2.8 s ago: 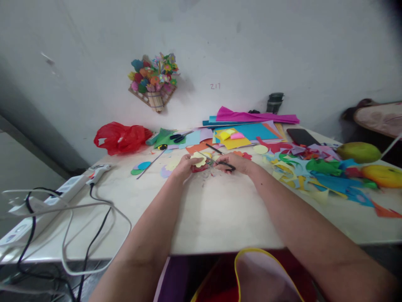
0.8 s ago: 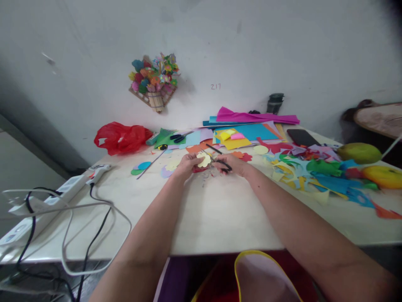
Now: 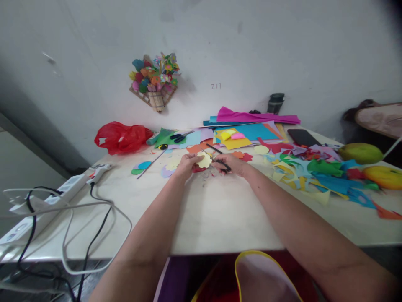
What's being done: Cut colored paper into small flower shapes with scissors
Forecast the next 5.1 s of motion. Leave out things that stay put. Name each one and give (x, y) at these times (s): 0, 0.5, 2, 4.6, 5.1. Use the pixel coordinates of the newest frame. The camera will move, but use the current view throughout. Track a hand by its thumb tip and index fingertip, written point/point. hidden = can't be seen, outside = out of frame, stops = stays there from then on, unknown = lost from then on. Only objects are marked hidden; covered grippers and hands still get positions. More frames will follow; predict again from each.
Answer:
left hand: (205, 157)/(201, 160) (205, 156)/(200, 160) (204, 155)/(199, 159) (207, 166)/(205, 165) (206, 163)/(205, 161)
right hand: (209, 166)/(216, 167) (209, 166)/(215, 167) (210, 165)/(213, 166) (215, 173)/(215, 170) (214, 171)/(215, 170)

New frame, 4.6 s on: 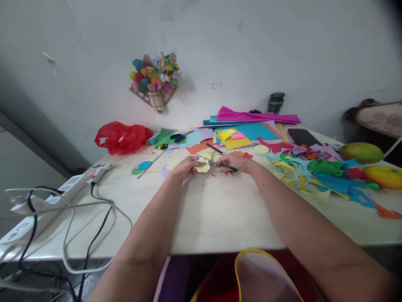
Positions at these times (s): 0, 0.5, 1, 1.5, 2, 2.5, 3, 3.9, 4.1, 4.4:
left hand: (207, 166)/(205, 164) (206, 163)/(205, 161) (206, 163)/(205, 162) (206, 163)/(206, 162) (206, 161)/(204, 160) (205, 158)/(204, 158) stops
right hand: (215, 173)/(215, 170) (214, 171)/(216, 170) (214, 169)/(216, 169) (214, 169)/(215, 169) (215, 170)/(216, 169) (214, 168)/(215, 168) (213, 166)/(214, 167) (210, 167)/(213, 167) stops

